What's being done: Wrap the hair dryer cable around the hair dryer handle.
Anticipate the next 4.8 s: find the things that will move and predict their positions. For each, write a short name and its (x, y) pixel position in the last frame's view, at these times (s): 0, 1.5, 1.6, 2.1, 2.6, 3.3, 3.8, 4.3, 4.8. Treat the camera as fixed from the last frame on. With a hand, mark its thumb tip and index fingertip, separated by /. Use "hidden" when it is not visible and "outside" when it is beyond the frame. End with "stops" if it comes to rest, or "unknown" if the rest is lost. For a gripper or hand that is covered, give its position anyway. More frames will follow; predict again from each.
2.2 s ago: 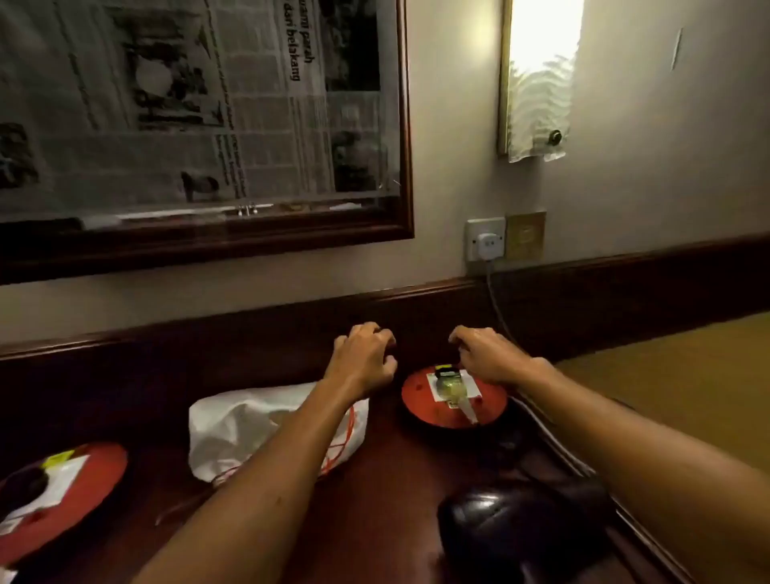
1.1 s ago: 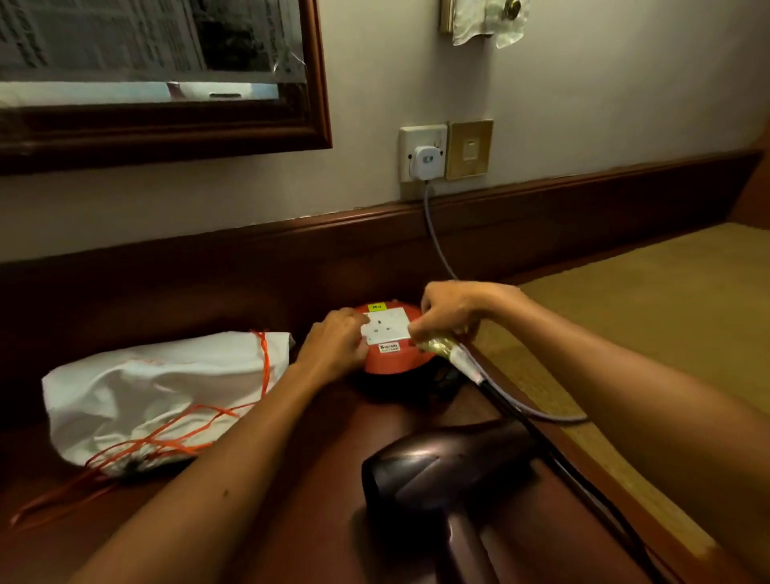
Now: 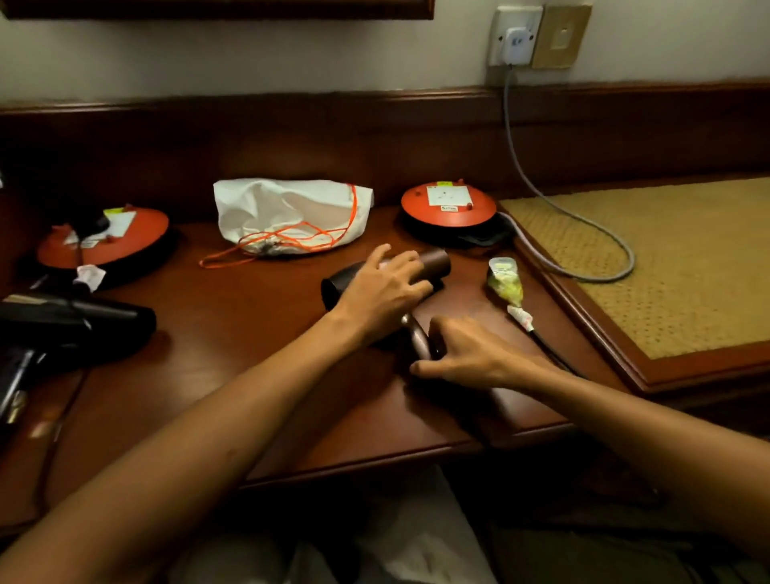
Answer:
metallic mauve hair dryer with cord: (395, 307) (237, 248) (215, 256) (176, 274) (140, 258) (150, 252) (146, 231) (155, 260) (150, 217)
left hand: (400, 311)/(422, 292) (298, 259)/(306, 240) (283, 257)/(293, 229) (251, 295)/(269, 269) (235, 265)/(248, 239) (243, 253)/(253, 230) (247, 250)/(261, 228) (256, 248)/(252, 228) (258, 242)/(263, 220)
right hand: (411, 369)/(439, 353) (368, 237)/(373, 257) (353, 266)/(357, 292) (346, 193)/(350, 228) (305, 266)/(315, 289) (314, 314)/(308, 321) (305, 215)/(329, 225) (295, 307)/(314, 321) (306, 205)/(331, 208)

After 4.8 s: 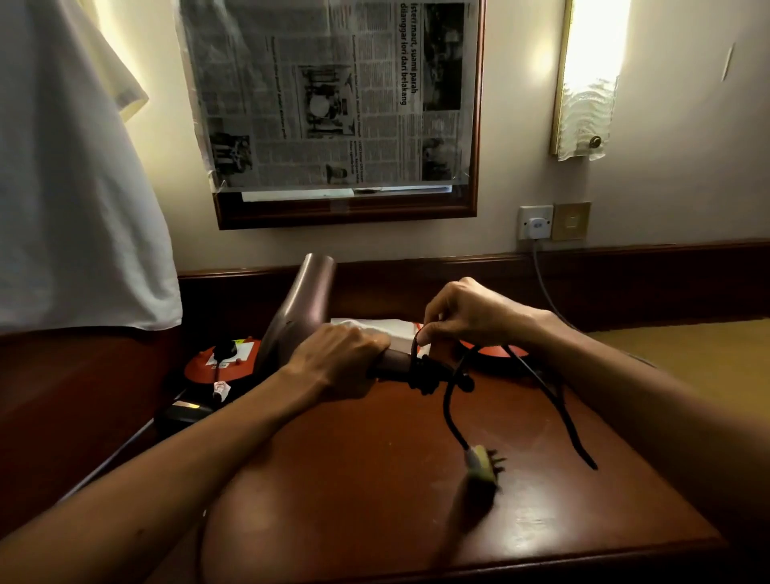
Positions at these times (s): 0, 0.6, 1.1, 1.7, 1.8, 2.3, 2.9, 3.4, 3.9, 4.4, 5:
metallic mauve hair dryer with cord: (313, 344) (309, 309) (298, 331) (311, 304) (298, 303) (310, 343) (284, 336) (295, 320) (306, 347) (301, 272) (314, 327)
left hand: (376, 362)/(379, 347) (374, 306)/(372, 292) (365, 345)/(370, 327) (381, 307)/(379, 292) (370, 299)/(365, 283) (373, 355)/(375, 341) (357, 347)/(355, 330) (362, 331)/(363, 317) (367, 361)/(373, 355) (376, 282)/(368, 267) (365, 349)/(388, 322)
right hand: (414, 338)/(428, 340) (404, 357)/(396, 352) (415, 333)/(415, 340) (421, 345)/(405, 322) (406, 395)/(390, 380) (408, 306)/(411, 312) (377, 314)/(385, 328) (403, 363)/(398, 378) (396, 318)/(405, 348) (402, 292)/(395, 324) (398, 304)/(408, 305)

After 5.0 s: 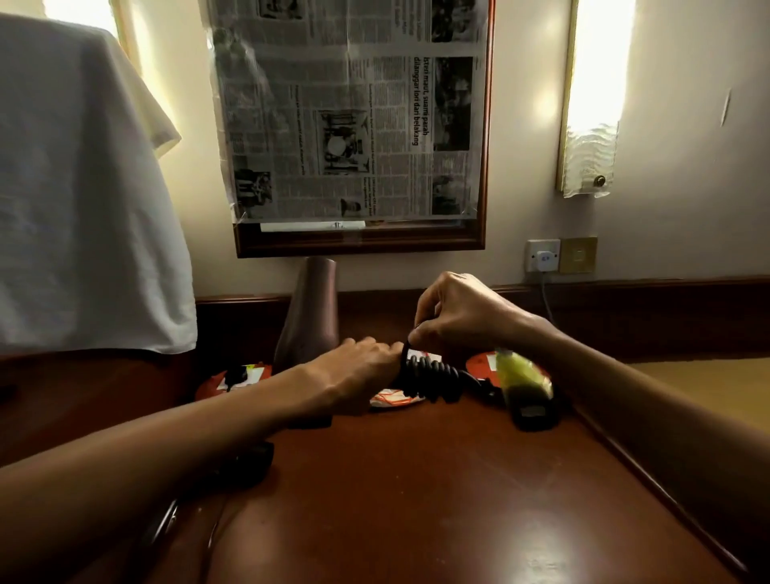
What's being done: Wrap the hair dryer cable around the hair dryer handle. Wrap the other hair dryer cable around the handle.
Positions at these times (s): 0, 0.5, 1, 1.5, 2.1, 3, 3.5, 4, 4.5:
metallic mauve hair dryer with cord: (325, 355) (334, 325) (335, 390) (391, 464) (438, 459) stops
left hand: (375, 379)/(399, 353) (386, 352)/(412, 322) (378, 417)/(395, 399) (441, 499)/(449, 477) (486, 481)/(471, 459) (430, 434)/(414, 416) (276, 397)/(266, 381) (247, 374)/(222, 374) (237, 335)/(221, 348)
right hand: (409, 337)/(418, 337) (441, 355)/(430, 357) (409, 451)/(423, 460) (481, 457)/(469, 440) (527, 452)/(511, 429) (493, 417)/(501, 415) (324, 391)/(330, 394) (271, 385)/(257, 368) (267, 384)/(259, 365)

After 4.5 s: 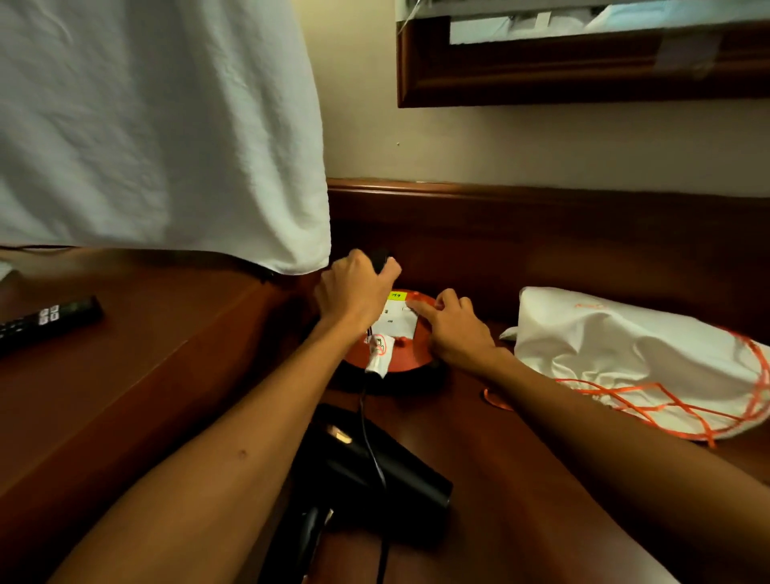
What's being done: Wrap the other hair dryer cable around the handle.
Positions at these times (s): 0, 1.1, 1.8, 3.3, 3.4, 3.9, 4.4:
black hair dryer with cord: (351, 484) (348, 506) outside (619, 527) (635, 537) (580, 496) (633, 581)
left hand: (390, 257)/(363, 273) (479, 525)/(392, 387) outside outside outside outside outside
right hand: (425, 334)/(414, 298) outside/(445, 506) unknown

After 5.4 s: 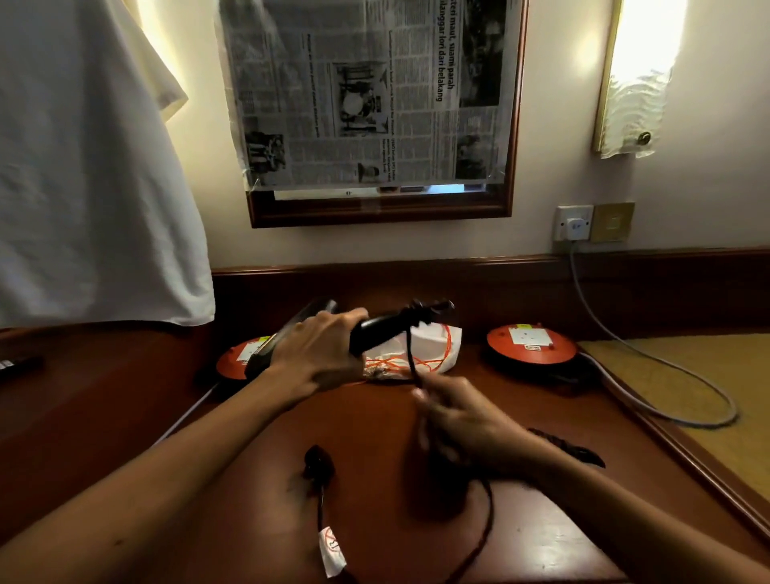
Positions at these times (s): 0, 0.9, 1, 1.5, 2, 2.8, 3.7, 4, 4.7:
black hair dryer with cord: (313, 341) (313, 355) (317, 360) (321, 350) (309, 373) (318, 367) (319, 366) (327, 363) (315, 370)
left hand: (361, 347)/(370, 330) (362, 369)/(378, 343) (363, 376)/(379, 356) (365, 367)/(381, 341) (352, 391)/(368, 368) (370, 384)/(386, 365) (374, 384)/(383, 367) (369, 384)/(386, 364) (370, 389)/(377, 370)
right hand: (411, 395)/(394, 392) (404, 425)/(408, 425) (415, 382)/(431, 402) (410, 369)/(411, 390) (412, 314)/(411, 338) (412, 340)/(420, 354) (419, 373)/(436, 394) (402, 353)/(420, 356) (401, 384)/(414, 406)

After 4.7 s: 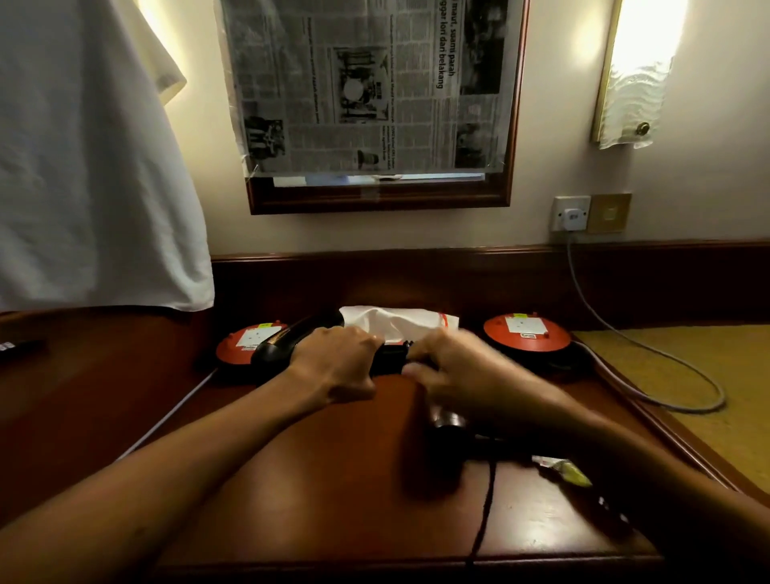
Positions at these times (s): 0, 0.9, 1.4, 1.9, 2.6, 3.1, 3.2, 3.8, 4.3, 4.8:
black hair dryer with cord: (315, 352) (296, 307) (311, 286) (313, 302) (313, 304) (320, 317) (320, 315) (327, 309) (333, 304) (332, 293)
left hand: (369, 371)/(376, 352) (353, 323)/(345, 304) (362, 309)/(360, 294) (374, 326)/(364, 310) (373, 316)/(364, 306) (372, 342)/(372, 322) (370, 337)/(369, 320) (384, 321)/(380, 307) (361, 331)/(382, 304) (370, 323)/(380, 312)
right hand: (399, 363)/(412, 384) (385, 298)/(390, 326) (409, 303)/(410, 326) (385, 240)/(391, 264) (360, 397)/(364, 398) (402, 309)/(411, 324) (407, 336)/(414, 345) (404, 301)/(414, 302) (411, 314)/(420, 307) (399, 297)/(406, 303)

